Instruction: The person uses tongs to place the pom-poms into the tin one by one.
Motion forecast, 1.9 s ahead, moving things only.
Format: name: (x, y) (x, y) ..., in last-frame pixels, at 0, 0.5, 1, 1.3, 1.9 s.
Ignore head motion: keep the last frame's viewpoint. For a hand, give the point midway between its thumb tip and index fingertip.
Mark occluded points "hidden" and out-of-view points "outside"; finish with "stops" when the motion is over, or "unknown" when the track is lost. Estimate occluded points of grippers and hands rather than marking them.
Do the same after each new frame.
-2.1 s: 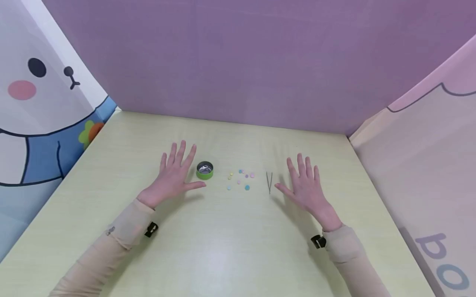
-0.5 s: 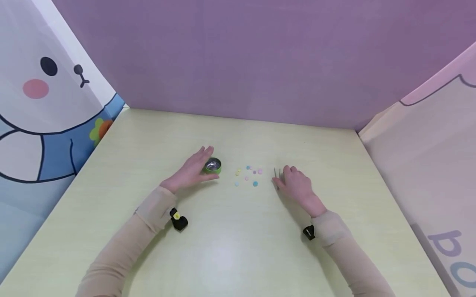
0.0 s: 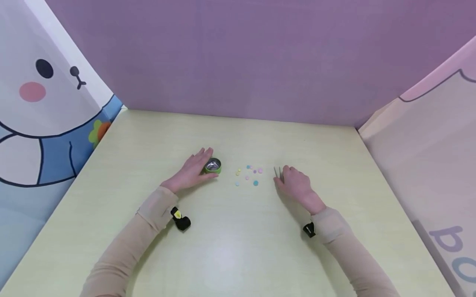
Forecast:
small metal tongs: (278, 175) (279, 174) (277, 172) (278, 167) (270, 167)
right hand: (279, 180) (279, 179) (282, 179) (283, 173) (272, 169)

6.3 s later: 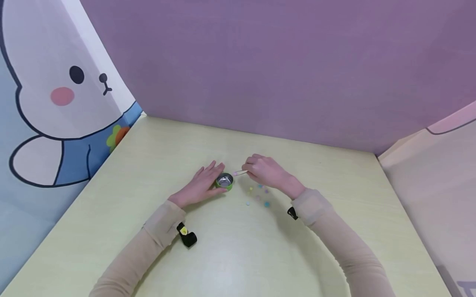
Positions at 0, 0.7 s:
small metal tongs: (243, 172) (235, 177)
large pink pom-pom: (237, 173) (227, 181)

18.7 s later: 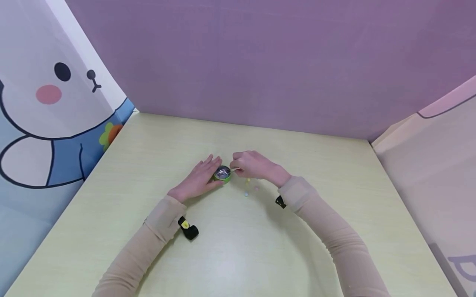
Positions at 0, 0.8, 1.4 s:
small metal tongs: (234, 170) (244, 167) hidden
right hand: (235, 171) (249, 169) unknown

